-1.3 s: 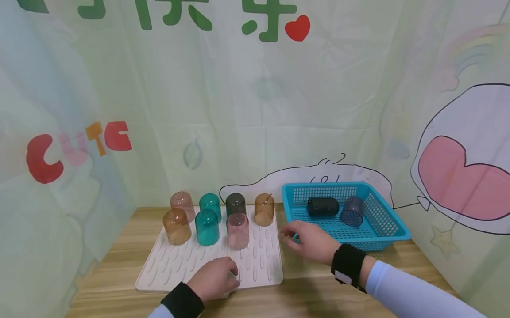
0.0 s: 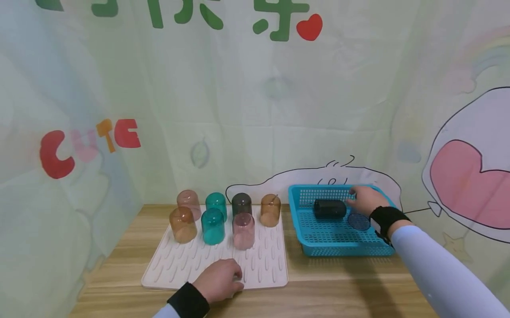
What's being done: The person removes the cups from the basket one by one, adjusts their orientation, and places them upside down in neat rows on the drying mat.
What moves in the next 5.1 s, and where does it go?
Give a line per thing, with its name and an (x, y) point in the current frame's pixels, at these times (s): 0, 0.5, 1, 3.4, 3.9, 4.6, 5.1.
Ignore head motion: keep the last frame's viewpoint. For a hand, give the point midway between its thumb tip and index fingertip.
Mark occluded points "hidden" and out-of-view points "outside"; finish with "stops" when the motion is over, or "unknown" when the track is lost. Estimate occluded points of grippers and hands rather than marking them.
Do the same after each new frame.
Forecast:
translucent pink cup: (359, 216) (359, 216) (360, 217) (360, 223) (355, 218) (341, 205) (326, 202)
right hand: (337, 197) (344, 199) (345, 207) (347, 216) (342, 215) (327, 204) (314, 200)

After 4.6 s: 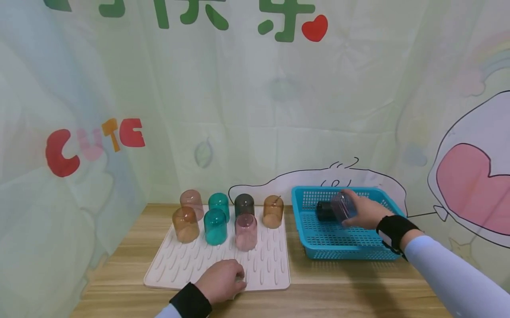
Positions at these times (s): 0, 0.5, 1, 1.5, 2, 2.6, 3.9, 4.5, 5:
translucent pink cup: (344, 208) (330, 205) (317, 208) (306, 217) (294, 229) (279, 242) (270, 250) (264, 244) (269, 237)
left hand: (236, 280) (236, 279) (236, 275) (239, 263) (246, 238) (251, 231) (259, 237) (254, 233) (259, 227)
right hand: (330, 206) (317, 202) (304, 205) (294, 213) (283, 224) (268, 235) (259, 244) (269, 263) (272, 271)

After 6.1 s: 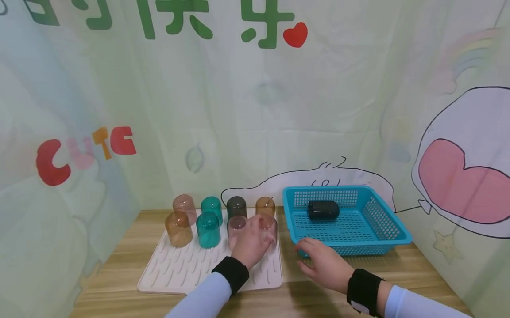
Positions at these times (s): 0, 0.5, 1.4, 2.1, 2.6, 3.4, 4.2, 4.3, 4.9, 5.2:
left hand: (259, 226) (258, 229) (252, 226) (225, 263) (225, 278) (225, 281) stops
right hand: (285, 256) (284, 256) (284, 255) (284, 250) (288, 238) (312, 205) (318, 204) (318, 204) (315, 207) (315, 210)

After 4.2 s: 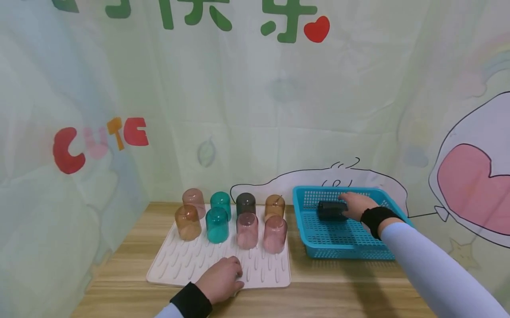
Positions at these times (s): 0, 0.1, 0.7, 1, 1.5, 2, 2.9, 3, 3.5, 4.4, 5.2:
translucent dark gray cup: (332, 210) (332, 210) (329, 210) (329, 211) (331, 219) (332, 217) (324, 213) (321, 215) (300, 230) (282, 253) (269, 248)
left hand: (234, 279) (233, 279) (234, 279) (234, 279) (233, 279) (234, 279) (233, 274) (234, 269) (246, 238) (271, 254) (258, 249)
right hand: (329, 205) (329, 205) (325, 208) (325, 211) (325, 219) (325, 217) (314, 211) (310, 212) (289, 226) (269, 246) (269, 239)

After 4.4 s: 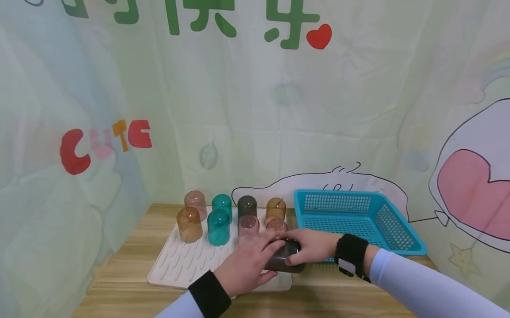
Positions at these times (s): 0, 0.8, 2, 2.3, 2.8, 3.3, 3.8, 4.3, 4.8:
translucent dark gray cup: (283, 255) (271, 250) (268, 251) (267, 252) (265, 253) (249, 246) (222, 239) (188, 237) (184, 243)
left hand: (272, 257) (259, 251) (263, 247) (264, 249) (261, 250) (242, 242) (212, 234) (179, 231) (175, 236)
right hand: (270, 249) (270, 241) (260, 242) (258, 243) (258, 245) (265, 269) (270, 286) stops

